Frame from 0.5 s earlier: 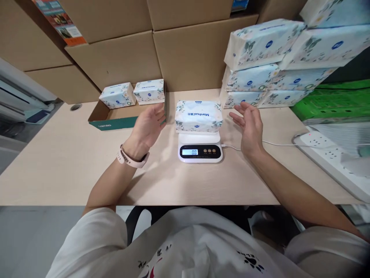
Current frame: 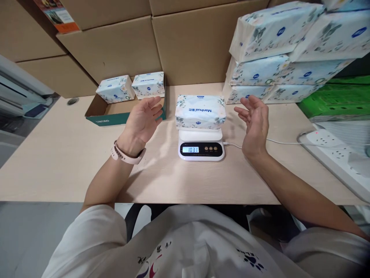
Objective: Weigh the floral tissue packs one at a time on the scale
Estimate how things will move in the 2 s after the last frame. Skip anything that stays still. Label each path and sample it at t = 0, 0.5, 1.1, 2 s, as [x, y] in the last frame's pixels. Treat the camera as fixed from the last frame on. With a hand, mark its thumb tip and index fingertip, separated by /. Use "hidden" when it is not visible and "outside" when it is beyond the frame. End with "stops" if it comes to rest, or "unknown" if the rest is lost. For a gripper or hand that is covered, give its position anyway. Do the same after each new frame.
left hand: [157, 95]/[162, 101] [157, 96]/[164, 101] [158, 96]/[166, 102] [166, 99]/[173, 108]
right hand: [258, 107]/[247, 97] [257, 110]/[249, 97] [254, 110]/[246, 98] [233, 113]/[227, 105]

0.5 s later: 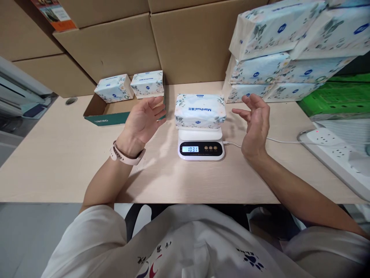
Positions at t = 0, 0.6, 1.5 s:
left hand: [156, 95]/[163, 101] [157, 95]/[165, 101] [165, 98]/[172, 107]
right hand: [258, 109]/[249, 95] [255, 109]/[247, 97] [233, 113]/[227, 104]

